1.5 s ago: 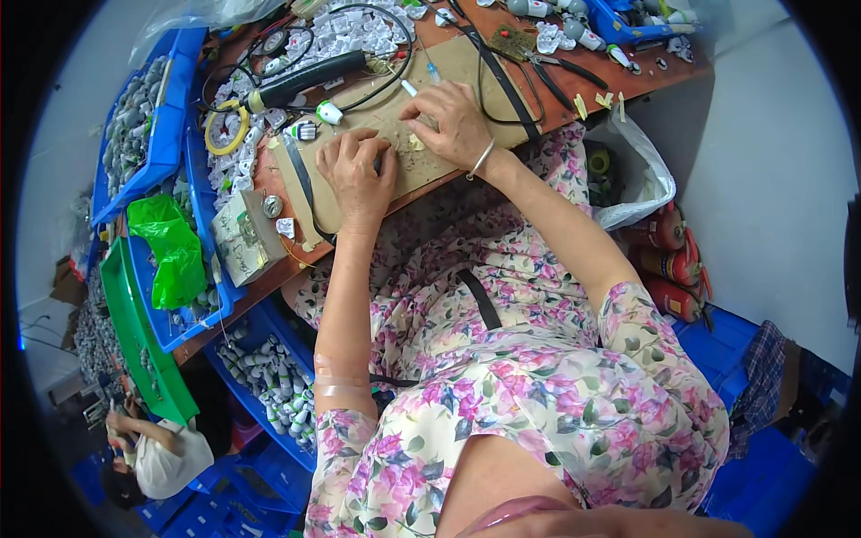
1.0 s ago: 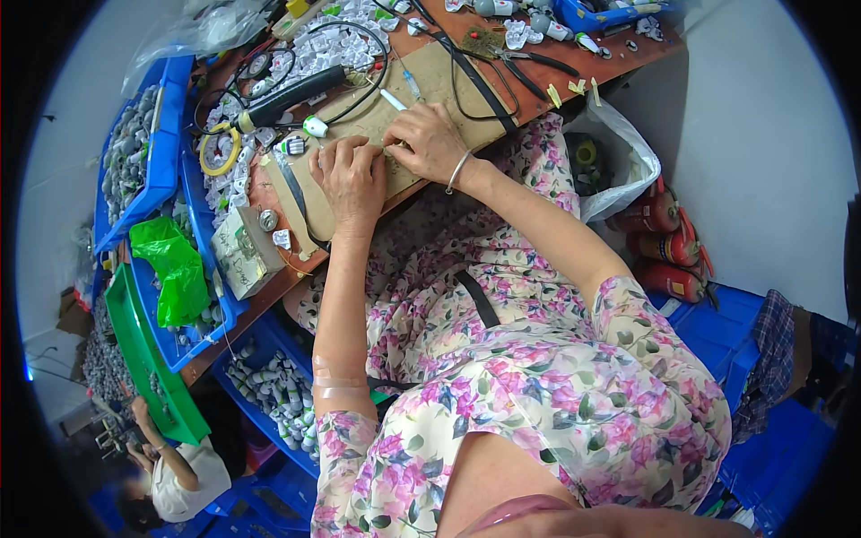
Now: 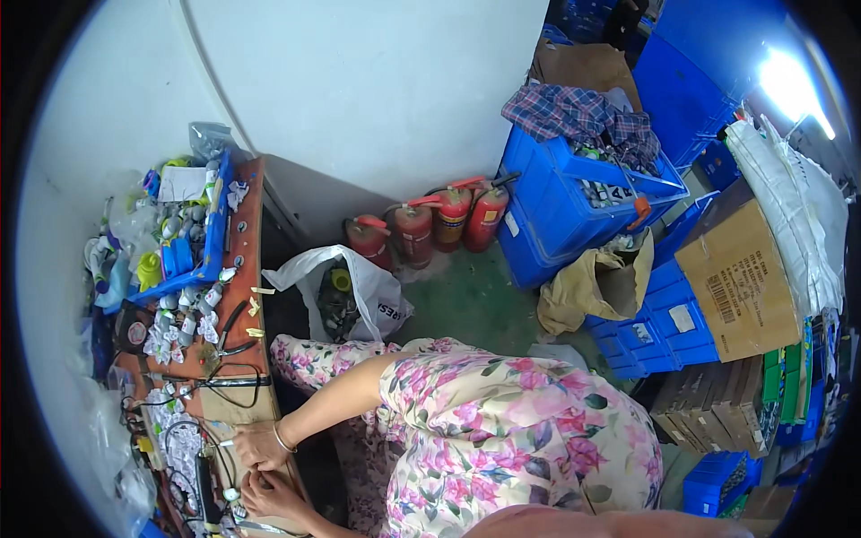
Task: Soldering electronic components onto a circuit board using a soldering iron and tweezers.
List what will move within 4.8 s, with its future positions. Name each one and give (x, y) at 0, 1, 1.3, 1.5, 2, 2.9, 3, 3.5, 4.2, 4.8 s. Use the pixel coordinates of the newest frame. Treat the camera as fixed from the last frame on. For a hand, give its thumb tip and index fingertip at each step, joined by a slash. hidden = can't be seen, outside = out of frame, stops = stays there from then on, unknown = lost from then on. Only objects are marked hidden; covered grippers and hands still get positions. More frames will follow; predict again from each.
right hand: (261, 469)/(258, 462) (267, 470)/(263, 466) (266, 456)/(262, 452) (267, 457)/(263, 453) (237, 428)/(236, 422) (262, 456)/(258, 454) (263, 457)/(259, 454) (263, 457)/(259, 455) (267, 449)/(261, 449) (262, 463)/(258, 460)

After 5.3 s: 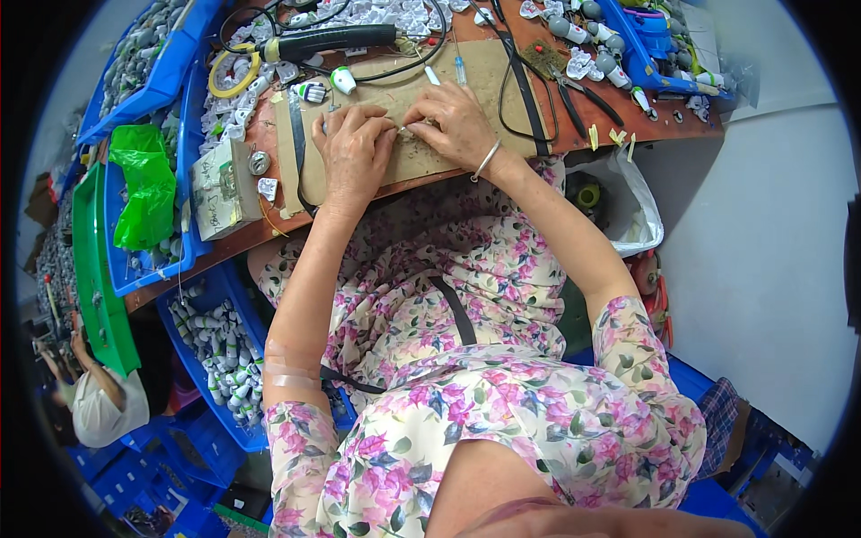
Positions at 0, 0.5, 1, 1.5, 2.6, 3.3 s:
right hand: (410, 127)/(412, 122) (418, 127)/(420, 120) (422, 136)/(418, 128) (426, 133)/(432, 129) (415, 135)/(421, 125) (412, 137)/(417, 130)

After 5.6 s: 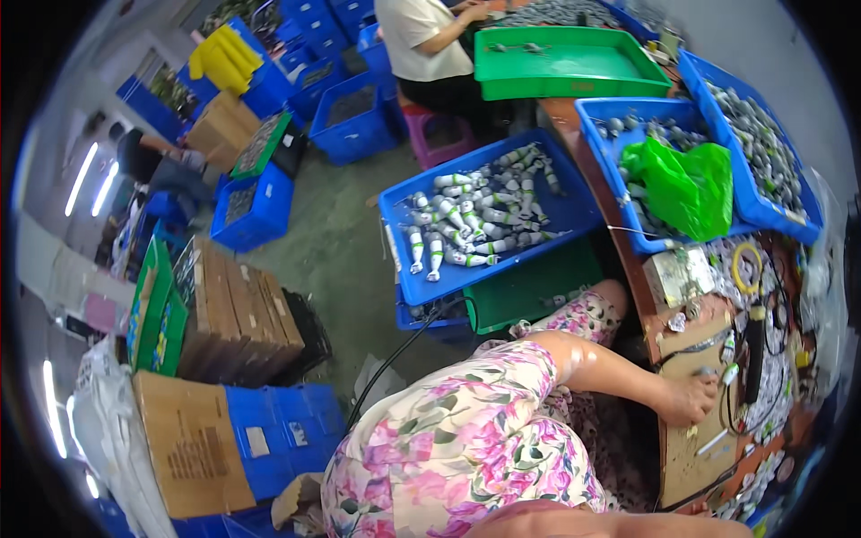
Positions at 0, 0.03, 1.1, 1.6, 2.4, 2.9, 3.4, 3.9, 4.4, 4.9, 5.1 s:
grey and black soldering iron: hidden hidden (672, 526) (677, 515) (677, 513) (674, 525) (728, 464) stops
right hand: (728, 470)/(734, 466) (730, 463)/(736, 459) (658, 533)/(666, 533) (670, 521)/(675, 519) (657, 520)/(670, 518) (664, 536)/(671, 533) (707, 479)/(719, 473) (710, 468)/(720, 462) stops

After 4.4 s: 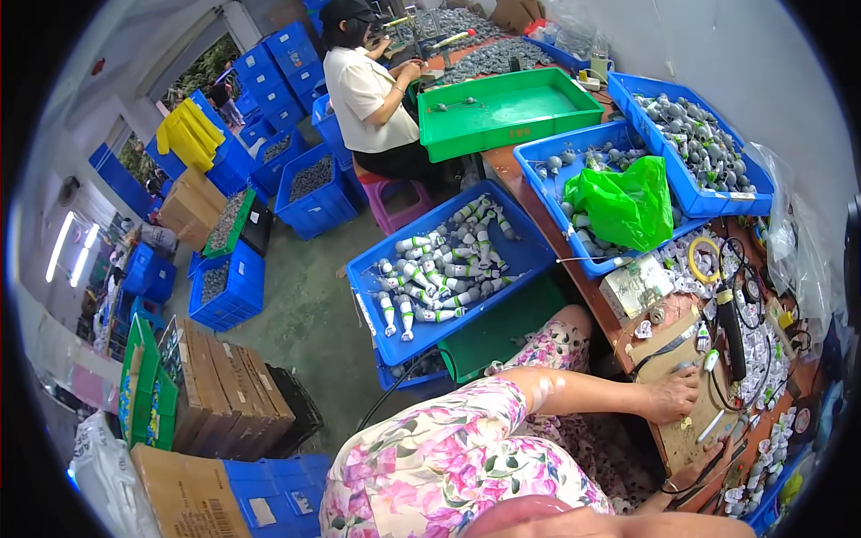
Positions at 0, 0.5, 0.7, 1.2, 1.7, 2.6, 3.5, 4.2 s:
grey and black soldering iron: (735, 436) (734, 434) (734, 434) (733, 403) (690, 352) (696, 376) (691, 355) (690, 356)
right hand: (721, 447)/(730, 437) (723, 446)/(732, 437) (722, 447)/(731, 438) (725, 421)/(733, 407) (687, 379)/(694, 364) (689, 388)/(698, 376) (691, 373)/(695, 367) (691, 372)/(693, 366)

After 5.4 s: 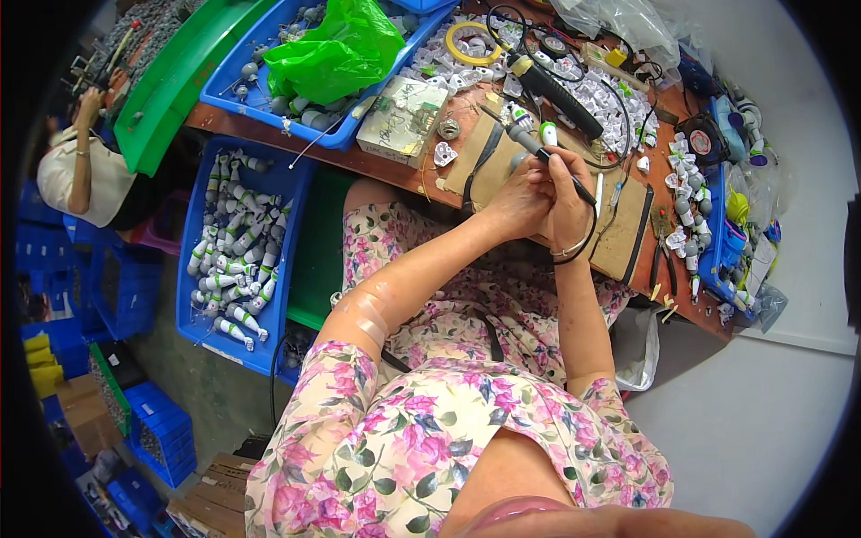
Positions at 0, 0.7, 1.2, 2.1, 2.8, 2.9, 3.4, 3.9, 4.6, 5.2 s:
grey and black soldering iron: (530, 144) (529, 143) hidden hidden (590, 190) (592, 183) (584, 175) (583, 174) (612, 231) (589, 264)
small grey bulb-shaped electronic part: (518, 161) (520, 163) hidden hidden (524, 148) (525, 148) (525, 148) (525, 148) (520, 144) (518, 145)
left hand: (551, 199)/(553, 192) (549, 215)/(555, 203) (560, 202)/(563, 195) (535, 199)/(533, 195) (546, 202)/(549, 198) stops
right hand: (555, 157)/(545, 150) (555, 153)/(545, 146) (599, 178)/(591, 161) (591, 257)/(597, 241) (561, 224)/(567, 219) (564, 216)/(569, 211) (560, 208)/(565, 202) (560, 208)/(565, 202) (592, 268)/(606, 250) (594, 295)/(595, 281)

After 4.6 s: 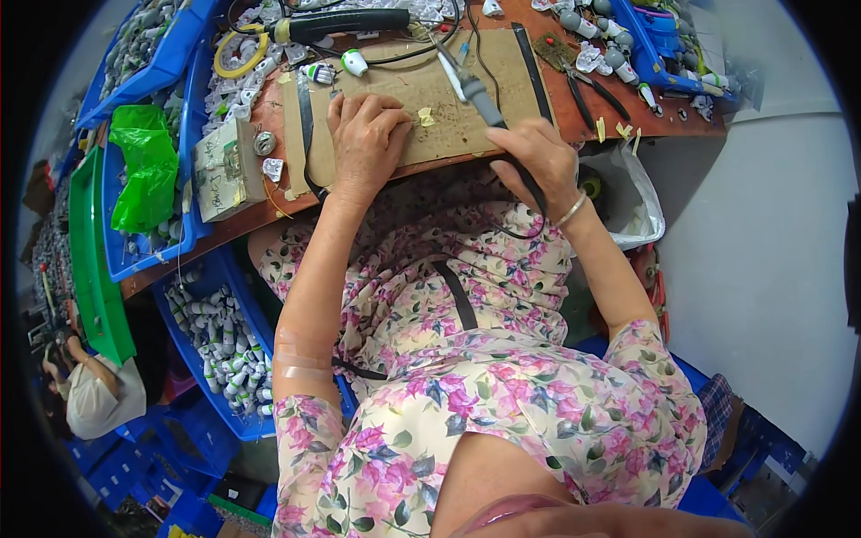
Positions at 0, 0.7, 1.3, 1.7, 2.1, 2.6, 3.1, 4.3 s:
grey and black soldering iron: (484, 105) (495, 155) (475, 165) stops
right hand: (495, 159)/(489, 132) (522, 184)/(516, 167) (500, 203)/(491, 186) (496, 203)/(488, 189) stops

